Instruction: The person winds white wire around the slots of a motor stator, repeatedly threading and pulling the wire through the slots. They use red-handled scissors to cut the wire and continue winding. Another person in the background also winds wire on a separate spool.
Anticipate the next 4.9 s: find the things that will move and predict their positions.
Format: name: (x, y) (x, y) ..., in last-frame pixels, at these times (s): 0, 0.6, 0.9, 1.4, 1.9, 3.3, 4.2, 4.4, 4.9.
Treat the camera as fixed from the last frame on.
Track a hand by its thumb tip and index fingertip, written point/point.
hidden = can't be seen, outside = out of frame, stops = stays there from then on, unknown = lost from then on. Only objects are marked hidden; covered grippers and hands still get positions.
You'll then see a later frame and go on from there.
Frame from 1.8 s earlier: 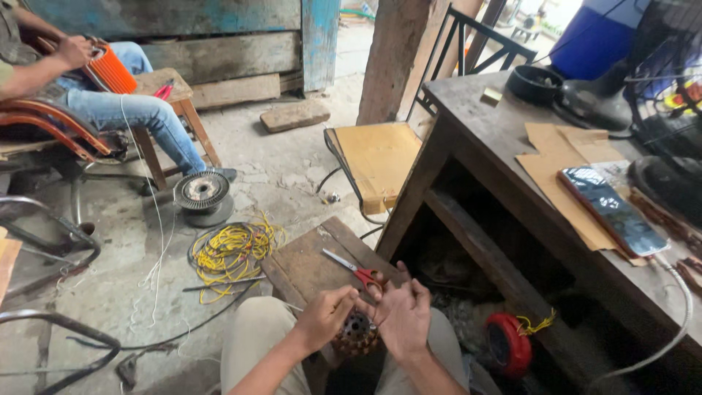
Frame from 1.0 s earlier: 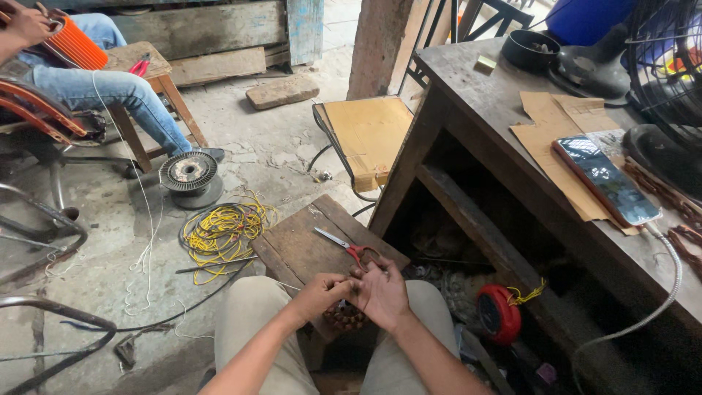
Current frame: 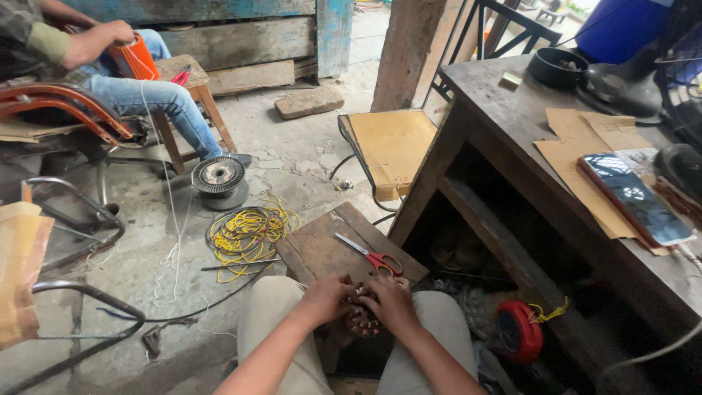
white wire piece: (303, 286) (306, 288) (306, 287) (305, 290) (304, 293) (330, 296) (307, 287) (307, 288) (325, 297)
left hand: (352, 309)/(356, 302) (354, 298)/(349, 289) (359, 296)/(351, 291) (351, 314)/(355, 294) (358, 282)/(357, 282) (331, 269)/(333, 261) (355, 309)/(353, 281) stops
right hand: (363, 302)/(366, 295) (358, 310)/(359, 298) (356, 308)/(362, 300) (362, 303)/(362, 295) (359, 310)/(361, 296) (360, 296)/(361, 288) (348, 331)/(362, 274) (352, 333)/(362, 276) (353, 339)/(360, 276)

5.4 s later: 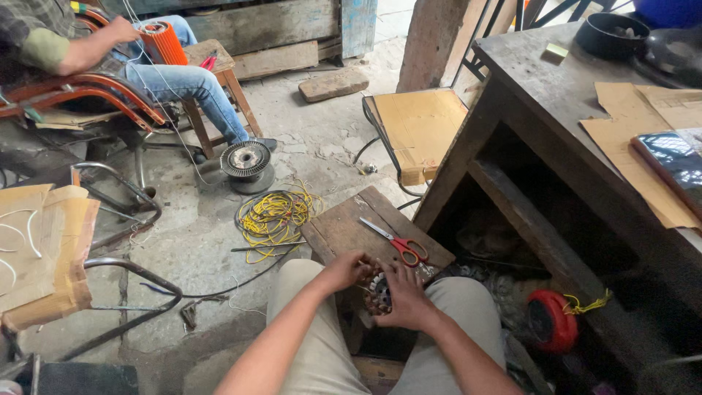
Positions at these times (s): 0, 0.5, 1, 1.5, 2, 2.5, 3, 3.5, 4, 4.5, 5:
red-handled scissors: (394, 240) (394, 240) (398, 243) (410, 248) (422, 251) (410, 240) (397, 235) (411, 237) (411, 248) (378, 317) (378, 308)
right hand: (377, 322)/(383, 261) (407, 265)/(405, 247) (412, 271)/(421, 256) (417, 267)/(430, 252) (418, 272)/(438, 262) (409, 260)/(412, 244) (423, 245)/(401, 248) (419, 246)/(396, 242) (421, 254)/(401, 255) (391, 321)/(368, 332) (393, 310)/(368, 320)

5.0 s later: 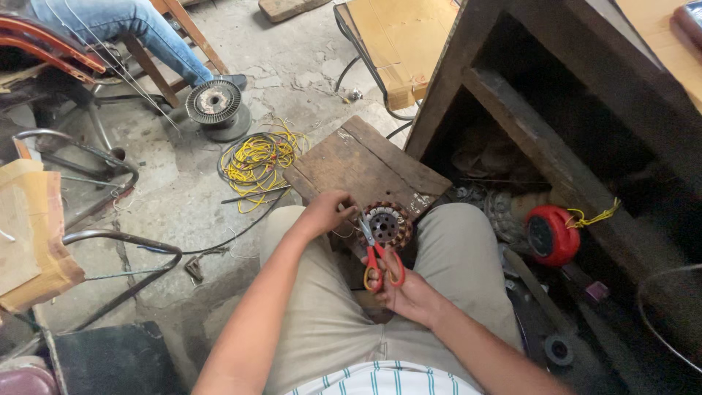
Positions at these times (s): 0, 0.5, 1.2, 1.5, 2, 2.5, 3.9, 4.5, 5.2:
red-handled scissors: (374, 248) (376, 242) (367, 245) (371, 241) (374, 242) (372, 249) (367, 259) (383, 242) (398, 229)
white wire piece: (344, 234) (345, 235) (338, 231) (338, 232) (339, 231) (338, 231) (340, 216) (340, 232) (336, 225)
left hand: (354, 210)/(352, 206) (355, 213)/(352, 208) (336, 175)/(333, 184) (330, 169)/(329, 180) (340, 178)/(337, 181) (342, 179)/(338, 182) (348, 189)/(342, 188) (350, 195)/(344, 190) (346, 188)/(345, 182)
right hand: (389, 249)/(365, 263) (394, 236)/(370, 251) (379, 250)/(360, 262) (382, 251)/(360, 256) (373, 262)/(361, 256) (365, 275)/(361, 257) (364, 283)/(360, 270) (378, 262)/(374, 255) (389, 237)/(390, 224)

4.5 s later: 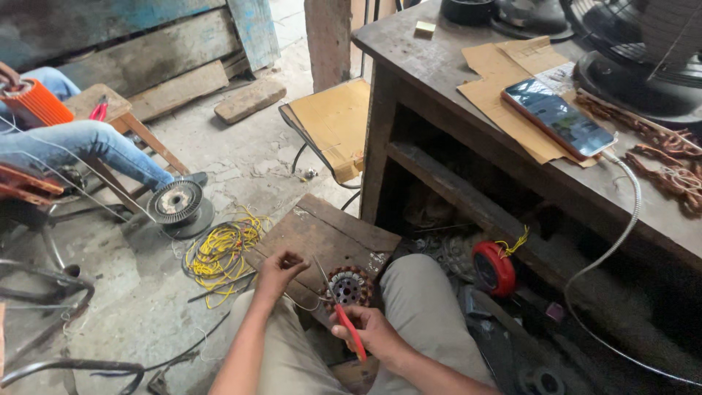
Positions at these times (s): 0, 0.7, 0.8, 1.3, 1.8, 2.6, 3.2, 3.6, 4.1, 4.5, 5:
red-handled scissors: (338, 308) (350, 292) (358, 283) (373, 271) (354, 241) (340, 252) stops
copper-wound motor stator: (348, 290) (348, 290) (348, 290) (348, 290) (348, 290) (348, 290) (319, 290) (326, 299) stops
white wire piece: (301, 305) (295, 298) (297, 302) (292, 308) (290, 310) (288, 310) (276, 305) (293, 310) (313, 283) (310, 295) (293, 309)
left hand: (306, 266)/(299, 262) (300, 259)/(300, 254) (300, 261)/(299, 252) (291, 258)/(293, 253) (290, 257)/(290, 256) (282, 253)/(281, 258) (243, 243)/(209, 242) (302, 299)/(307, 292) (307, 301)/(316, 287) (306, 294)/(306, 285) (302, 290)/(301, 282)
right hand: (334, 330)/(331, 324) (342, 302)/(342, 289) (350, 293)/(351, 276) (362, 281)/(378, 263) (364, 249)/(362, 237) (356, 263)/(351, 255) (317, 306)/(318, 299) (319, 303)/(320, 297) (321, 296)/(321, 288) (318, 299)/(319, 293) (311, 300)/(318, 297)

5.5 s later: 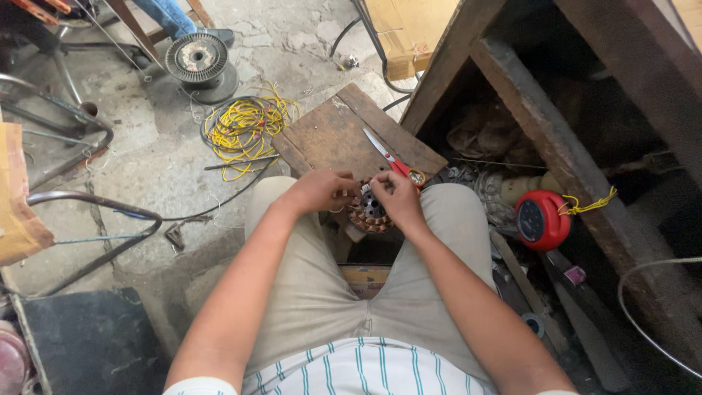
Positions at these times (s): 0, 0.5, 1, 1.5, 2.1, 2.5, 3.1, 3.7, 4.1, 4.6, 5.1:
white wire piece: (353, 203) (366, 189) (371, 188) (366, 190) (366, 191) (357, 208) (355, 202) (355, 204) (351, 204) (341, 210) (357, 198)
right hand: (374, 183)/(375, 182) (371, 185)/(375, 183) (375, 188)/(378, 184) (371, 191)/(371, 190) (369, 210)/(371, 203) (364, 214)/(370, 206) (361, 214)/(372, 206) (365, 214)/(366, 208) (358, 210)/(364, 205) (356, 204)/(360, 208) (378, 184)/(379, 186)

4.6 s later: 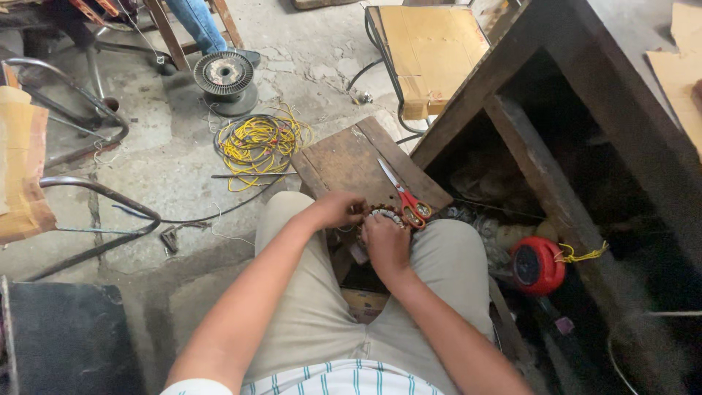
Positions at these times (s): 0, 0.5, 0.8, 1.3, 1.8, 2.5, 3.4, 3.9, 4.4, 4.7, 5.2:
white wire piece: (350, 228) (367, 218) (375, 212) (350, 226) (369, 214) (362, 224) (360, 224) (375, 219) (383, 212) (379, 208) (373, 229)
left hand: (361, 219)/(364, 211) (361, 224)/(368, 218) (363, 225)/(366, 221) (354, 213)/(359, 206) (356, 225)/(364, 220) (361, 221)/(361, 213) (368, 214)/(363, 221) (369, 223)/(369, 214) (371, 215)/(374, 207) (372, 203)/(374, 198) (375, 200)/(390, 195)
right hand: (366, 224)/(370, 228) (388, 208)/(389, 209) (377, 216)/(379, 211) (368, 227)/(374, 225) (377, 208)/(380, 207) (372, 229)/(376, 223) (373, 221)/(375, 216) (382, 205)/(381, 203) (396, 215)/(384, 192) (392, 207)/(381, 196) (395, 208)/(394, 192)

